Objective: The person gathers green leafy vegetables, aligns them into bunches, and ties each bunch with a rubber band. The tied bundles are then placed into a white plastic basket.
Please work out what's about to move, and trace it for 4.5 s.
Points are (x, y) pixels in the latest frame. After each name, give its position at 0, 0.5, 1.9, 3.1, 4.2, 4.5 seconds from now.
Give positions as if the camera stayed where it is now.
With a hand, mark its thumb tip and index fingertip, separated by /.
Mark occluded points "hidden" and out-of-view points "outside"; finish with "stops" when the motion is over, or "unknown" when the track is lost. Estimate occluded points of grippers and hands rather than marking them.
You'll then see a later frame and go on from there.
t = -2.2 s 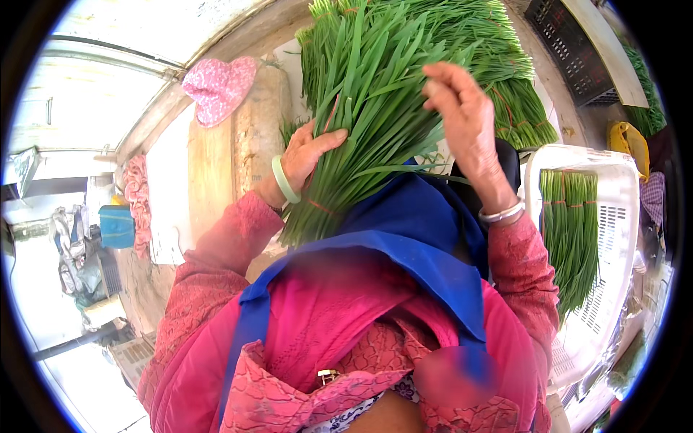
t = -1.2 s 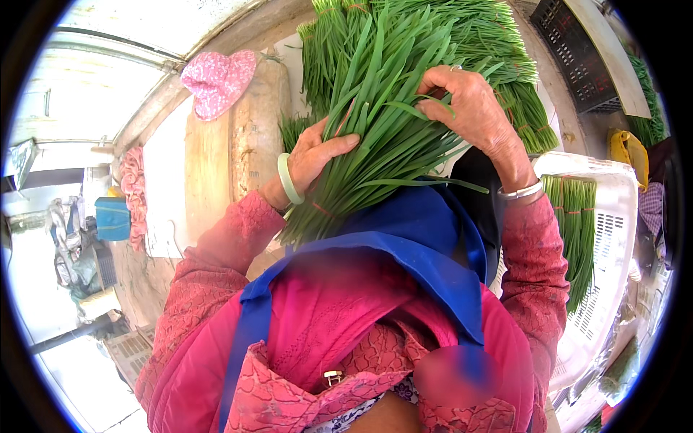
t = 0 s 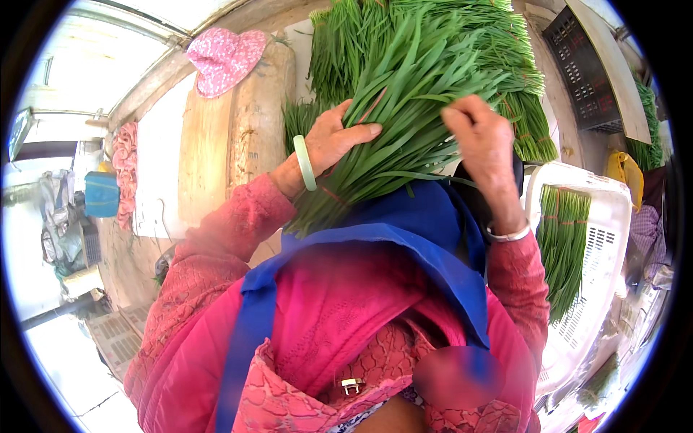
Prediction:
rubber-banded bunch of garlic chives: (390, 119) (394, 102) (380, 124) (402, 108) (394, 113) (392, 113)
left hand: (375, 125)/(377, 109) (369, 117)/(371, 92) (361, 114)/(366, 95) (386, 112)/(374, 71) (418, 161)/(419, 157) (416, 163)/(417, 159)
right hand: (448, 108)/(454, 116) (398, 161)/(397, 130) (419, 116)/(424, 105) (420, 148)/(423, 133) (432, 117)/(428, 112) (423, 117)/(419, 110)

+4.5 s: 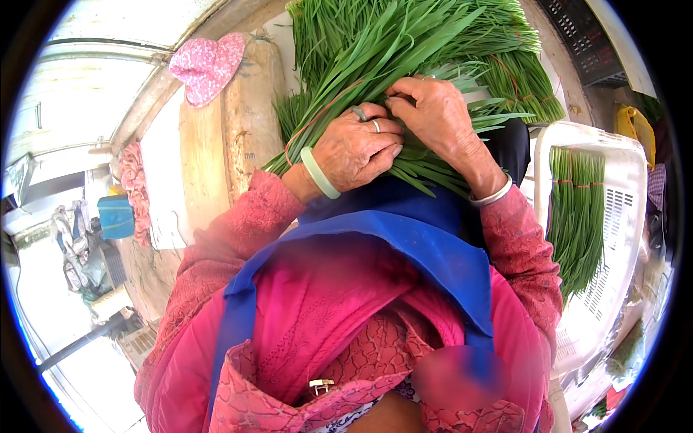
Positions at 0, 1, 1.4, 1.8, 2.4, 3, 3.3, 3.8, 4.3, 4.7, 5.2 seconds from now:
rubber-banded bunch of garlic chives: (363, 100) (378, 105) (371, 106) (368, 103) (356, 109) (357, 113) (358, 113) (359, 107) (380, 113) (389, 109) (360, 92)
left hand: (395, 150)/(396, 145) (391, 155)/(400, 149) (389, 159)/(398, 152) (384, 157)/(394, 149) (383, 159)/(383, 153) (374, 161)/(382, 154) (375, 162)/(384, 154) (383, 160)/(384, 152) (363, 138)/(353, 79) (350, 110)/(338, 91) (332, 93)/(333, 102)
right hand: (397, 98)/(394, 91) (474, 116)/(476, 116) (457, 123)/(455, 118) (434, 91)/(433, 85) (416, 170)/(415, 153) (442, 134)/(446, 121) (433, 134)/(442, 130) (416, 124)/(419, 121) (417, 118)/(420, 114) (498, 82)/(503, 82) (382, 133)/(376, 120)

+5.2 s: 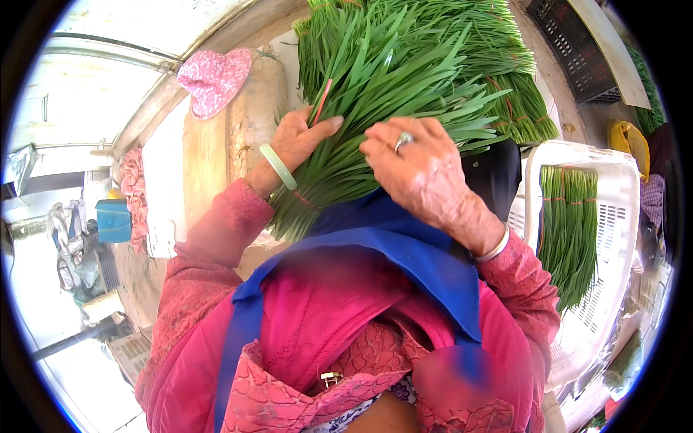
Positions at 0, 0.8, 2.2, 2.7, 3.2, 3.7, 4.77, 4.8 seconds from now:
rubber-banded bunch of garlic chives: (363, 119) (365, 121) (360, 140) (333, 160) (394, 77) (458, 147) (468, 86) (453, 78)
left hand: (338, 119)/(337, 127) (341, 124)/(338, 127) (295, 151)/(273, 105) (298, 197)/(328, 173) (211, 75)/(298, 8) (435, 231)/(431, 11) (423, 50)/(449, 2) (423, 41)/outside
right hand: (382, 158)/(378, 146) (412, 95)/(418, 104) (374, 194)/(372, 159) (362, 211)/(332, 175) (379, 148)/(406, 53) (408, 202)/(434, 115) outside outside

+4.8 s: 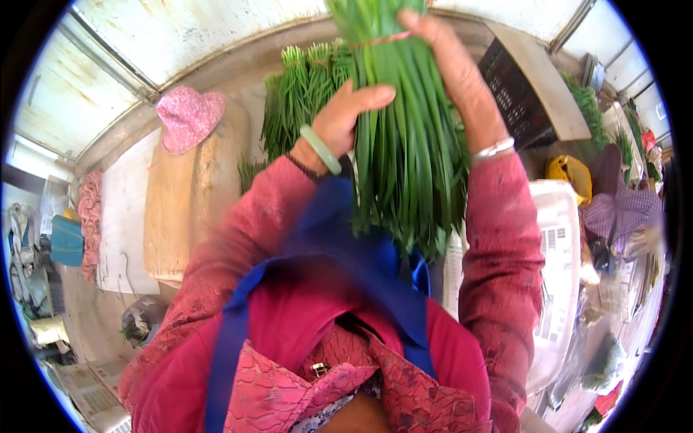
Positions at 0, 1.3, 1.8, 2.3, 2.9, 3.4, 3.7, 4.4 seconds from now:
rubber-banded bunch of garlic chives: (403, 119) (415, 73) (409, 85) (373, 90) (360, 98) (364, 102) (361, 105) (348, 104)
left hand: (389, 94)/(403, 69) (395, 123)/(375, 58) (387, 123)/(375, 58) (374, 119)/(368, 59) (360, 117)/(353, 63) (361, 119)/(361, 69) (360, 121)/(363, 73) (353, 120)/(347, 68)
right hand: (401, 18)/(385, 32) (397, 138)/(399, 104) (395, 137)/(397, 105) (392, 137)/(393, 112) (501, 81)/(499, 72) (466, 103)/(462, 88) (458, 106)/(458, 92) (418, 86)/(425, 81)

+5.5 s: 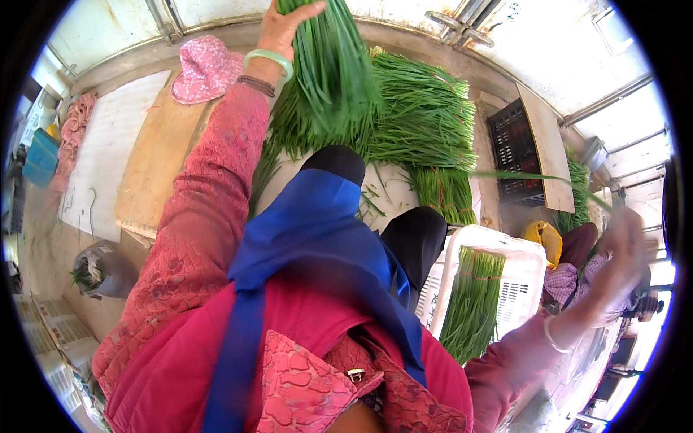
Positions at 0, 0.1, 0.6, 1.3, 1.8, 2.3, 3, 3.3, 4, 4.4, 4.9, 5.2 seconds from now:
rubber-banded bunch of garlic chives: (330, 54) (327, 52) (339, 65) (361, 82) (350, 65) (368, 83) (406, 125) (404, 132) (400, 143) (414, 141) (433, 155) (420, 158)
left hand: (309, 4)/(314, 3) outside (286, 18)/(298, 14) (316, 26)/(328, 23) (283, 20)/(295, 17) (341, 36)/(350, 32) (379, 68)/(384, 65) (402, 89)/(406, 81) (406, 98)/(413, 94) (419, 102)/(425, 86) (437, 134)/(441, 115) (422, 126)/(430, 123)
right hand: (617, 213)/(616, 210) (537, 185)/(537, 186) (448, 132)/(451, 118) (440, 118)/(439, 118) (454, 176)/(448, 180) (427, 120)/(453, 75) (463, 135)/(455, 113) (459, 118)/(454, 83) (431, 134)/(440, 117) (459, 98)/(461, 77) (493, 49)/(477, 44) (466, 110)/(445, 83)

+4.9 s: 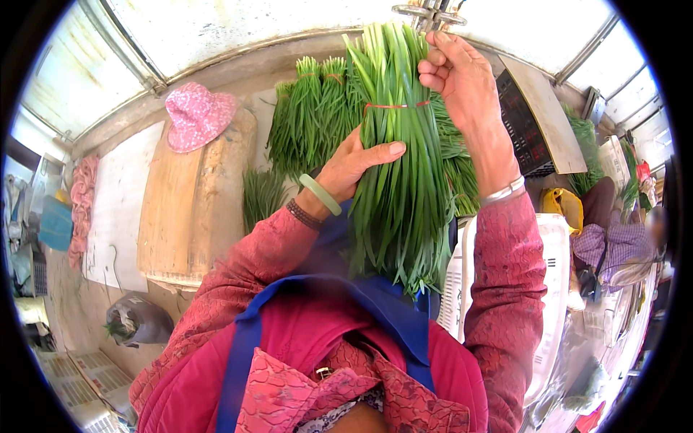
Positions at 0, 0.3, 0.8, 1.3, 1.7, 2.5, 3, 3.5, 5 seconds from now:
rubber-banded bunch of garlic chives: (403, 162) (392, 168) (383, 167) (389, 170) (328, 107) (332, 111) (330, 107) (337, 113) (382, 85)
left hand: (399, 143)/(405, 120) (385, 138)/(396, 131) (374, 130)/(390, 127) (378, 152)/(393, 138) (258, 70)/(271, 65) (266, 88)/(281, 82) (259, 85)/(274, 76) (284, 81)/(298, 73) (356, 124)/(381, 132)
right hand: (436, 39)/(419, 39) (424, 110)/(396, 90) (402, 141)/(387, 115) (474, 44)/(459, 46) (446, 179)/(448, 183) (393, 122)/(401, 128) (401, 200)/(402, 205) (405, 114)/(405, 109) (395, 118)/(413, 40)

